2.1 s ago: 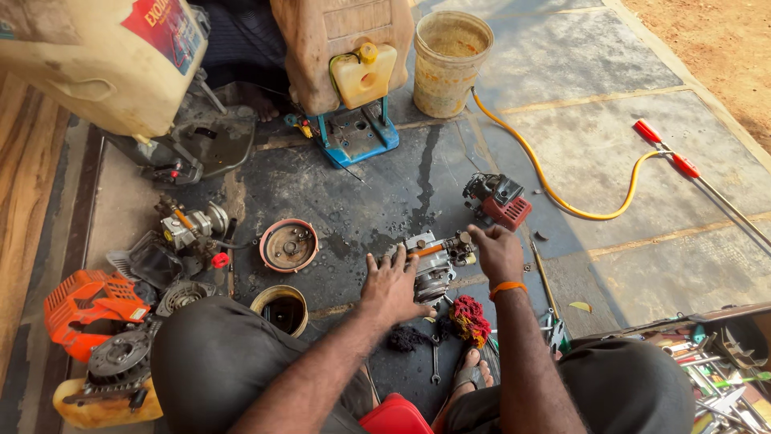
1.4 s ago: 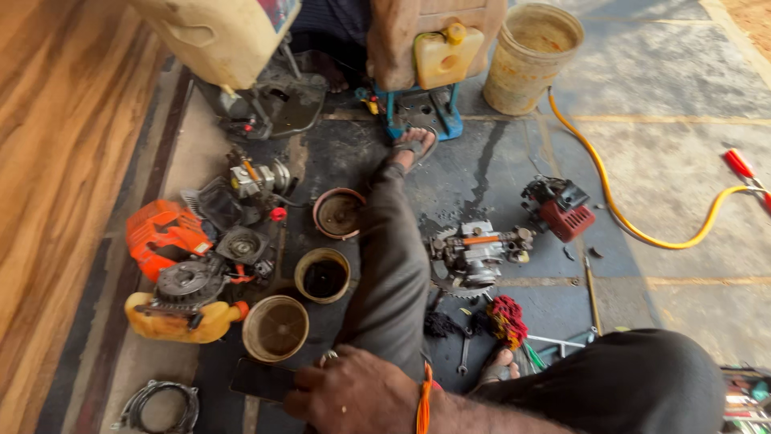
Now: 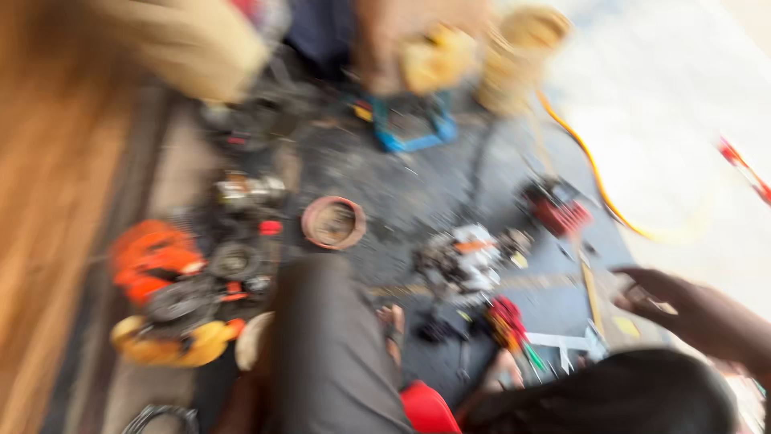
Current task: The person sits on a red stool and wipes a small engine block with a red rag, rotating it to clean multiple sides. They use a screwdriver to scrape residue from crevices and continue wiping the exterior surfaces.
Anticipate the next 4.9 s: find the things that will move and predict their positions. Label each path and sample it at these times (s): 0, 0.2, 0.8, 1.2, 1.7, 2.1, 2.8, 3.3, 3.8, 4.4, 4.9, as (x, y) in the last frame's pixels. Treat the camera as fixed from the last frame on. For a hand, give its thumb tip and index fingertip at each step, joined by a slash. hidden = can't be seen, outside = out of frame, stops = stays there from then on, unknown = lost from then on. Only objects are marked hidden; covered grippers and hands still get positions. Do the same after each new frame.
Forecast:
small silver engine block with orange tube: (467, 257) (467, 257) (467, 257) (478, 265) (466, 273) (470, 275) (469, 276) (469, 275) (468, 276) (468, 275) (474, 268)
red and yellow rag: (506, 322) (506, 322) (506, 320) (531, 291) (490, 295) (486, 310) (485, 310) (482, 312) (479, 315) (480, 299) (535, 292)
left hand: (283, 299)/(314, 306) (239, 232)/(289, 238) (465, 261)/(441, 234) (475, 270)/(451, 235) (458, 329)/(452, 248) (466, 331)/(457, 249) (463, 334)/(457, 254) (460, 333)/(456, 251) (461, 330)/(458, 250) (461, 329)/(459, 251) (476, 312)/(462, 252)
right hand: (620, 304)/(616, 270) (601, 304)/(605, 281) (505, 336)/(510, 335) (549, 287)/(543, 290) (491, 295)/(482, 296) (481, 309)/(481, 311) (484, 312)/(479, 311) (478, 311)/(476, 308) (477, 310)/(473, 309) (481, 313)/(486, 316) (547, 292)/(541, 298)

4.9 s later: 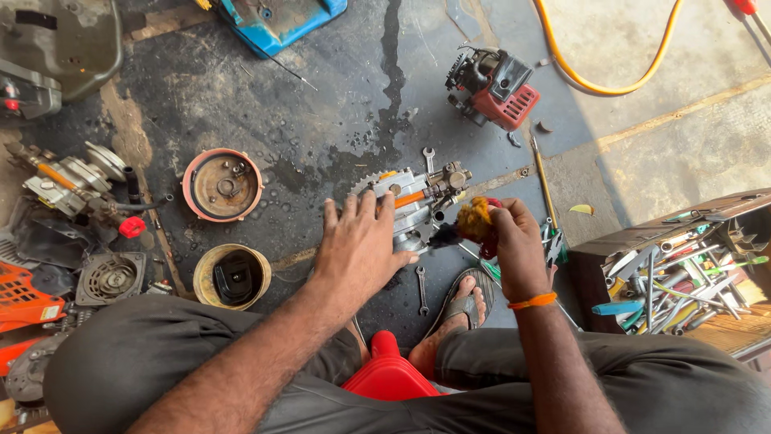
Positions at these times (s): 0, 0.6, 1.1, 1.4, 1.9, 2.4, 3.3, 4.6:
red and yellow rag: (479, 222) (458, 257) (426, 237) (422, 228) (429, 227) (439, 241) (447, 243) (459, 256)
left hand: (415, 263)/(384, 190) (411, 227)/(411, 229) (393, 231)/(390, 221) (395, 233)/(391, 213) (390, 232)/(387, 222) (414, 249)/(403, 214) (415, 219)/(406, 209) (424, 245)/(426, 232)
right hand: (494, 207)/(488, 214) (449, 261)/(439, 261) (423, 229)/(422, 230) (417, 229)/(427, 231) (429, 225)/(442, 225) (433, 252)/(437, 247) (453, 215)/(438, 221) (452, 240)/(443, 251)

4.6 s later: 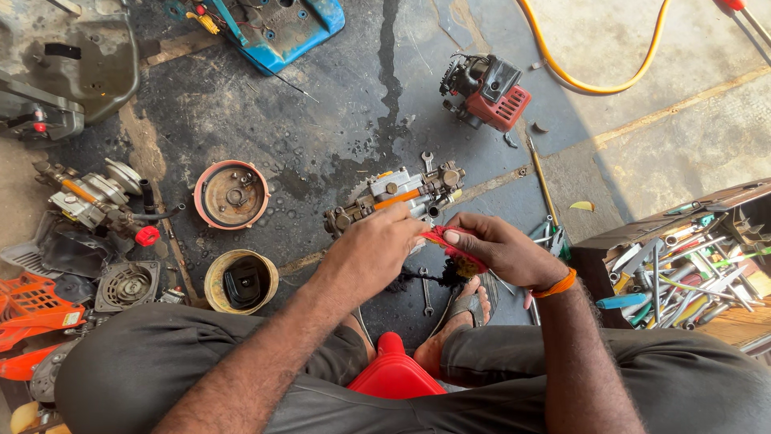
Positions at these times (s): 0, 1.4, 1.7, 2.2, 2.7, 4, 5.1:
red and yellow rag: (455, 251) (432, 244) (433, 246) (428, 238) (429, 230) (424, 234) (431, 233)
left hand: (421, 241)/(423, 229) (391, 239)/(390, 223) (380, 225)/(378, 208) (391, 232)/(386, 218) (390, 224)/(385, 212) (380, 260)/(391, 245) (366, 211)/(362, 211)
right hand: (448, 236)/(442, 247) (421, 231)/(423, 236) (417, 235)/(421, 239) (417, 230)/(425, 237) (421, 230)/(433, 235) stops

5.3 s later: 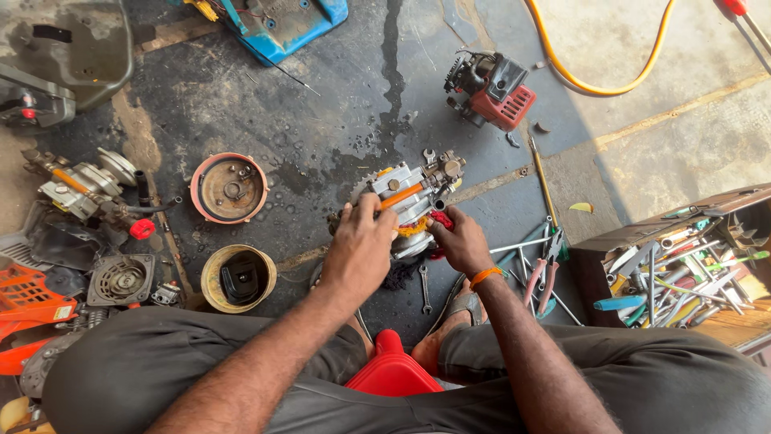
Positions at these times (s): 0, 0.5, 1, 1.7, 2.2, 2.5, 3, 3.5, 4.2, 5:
red and yellow rag: (431, 224) (435, 221) (439, 228) (432, 220) (436, 240) (468, 256) (422, 230) (421, 221) (425, 244) (412, 260)
left hand: (387, 225)/(387, 214) (386, 221)/(383, 213) (388, 243)/(385, 227) (375, 232)/(365, 210) (413, 268)/(373, 183) (413, 260)/(374, 181) (404, 258)/(372, 179) (403, 259)/(374, 179) (382, 263)/(377, 178) (385, 263)/(378, 181)
right hand: (428, 218)/(438, 223) (432, 215)/(438, 217) (450, 225)/(444, 222) (434, 221)/(433, 218) (447, 243)/(429, 236) (456, 248)/(465, 243) (425, 224)/(414, 218) (420, 227)/(416, 224) (418, 225)/(422, 225) (406, 227)/(412, 226)

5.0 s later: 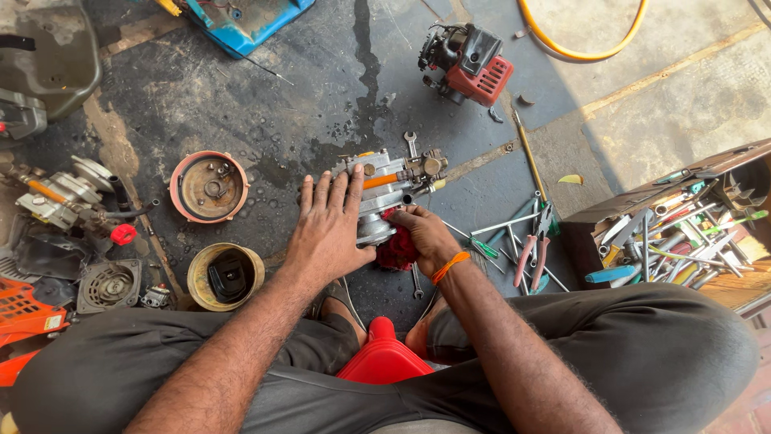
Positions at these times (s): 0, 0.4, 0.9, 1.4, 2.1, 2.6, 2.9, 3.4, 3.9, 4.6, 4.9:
small dark-handled screwdriver: hidden hidden hidden hidden hidden hidden hidden (471, 223) (427, 222) (420, 221) (400, 222)
left hand: (368, 250)/(352, 167) (372, 249)/(352, 168) (365, 249)/(351, 167) (356, 253)/(357, 166) (379, 221)/(343, 151) (378, 222)/(343, 149) (384, 219)/(348, 147) (381, 213)/(350, 150) (379, 224)/(349, 156) (383, 227)/(351, 157) (376, 224)/(351, 156)
right hand: (388, 212)/(395, 211) (390, 207)/(390, 206) (397, 211)/(399, 211) (392, 221)/(391, 215) (413, 209)/(382, 213) (456, 246)/(470, 231) (469, 240)/(475, 229) (473, 214)/(473, 219) (447, 228)/(442, 221) (438, 221)/(434, 220) (405, 232)/(405, 219)

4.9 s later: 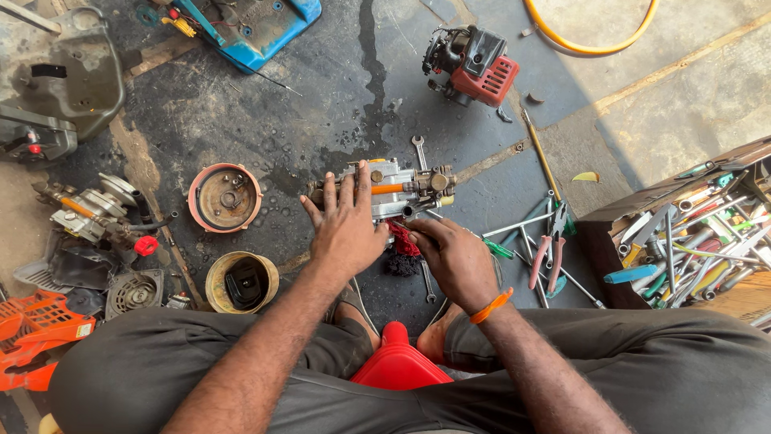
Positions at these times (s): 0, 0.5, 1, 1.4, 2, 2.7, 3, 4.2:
red and yellow rag: (404, 240) (401, 236) (401, 238) (404, 240) (400, 237) (401, 239) (401, 237) (419, 254)
small dark-handled screwdriver: (407, 227) (405, 228) (403, 232) (406, 231) (403, 230) (404, 231) (403, 230) (449, 252)
left hand: (385, 229)/(358, 163) (406, 253)/(363, 168) (399, 250)/(362, 171) (399, 250)/(363, 172) (396, 250)/(361, 171) (396, 249)/(360, 170) (394, 249)/(360, 169) (377, 241)/(357, 255)
right hand: (413, 236)/(412, 223) (409, 244)/(410, 235) (410, 241)/(412, 230) (413, 232)/(413, 226) (413, 236)/(410, 231) (417, 230)/(403, 238) (417, 234)/(417, 235) (452, 256)/(460, 249)

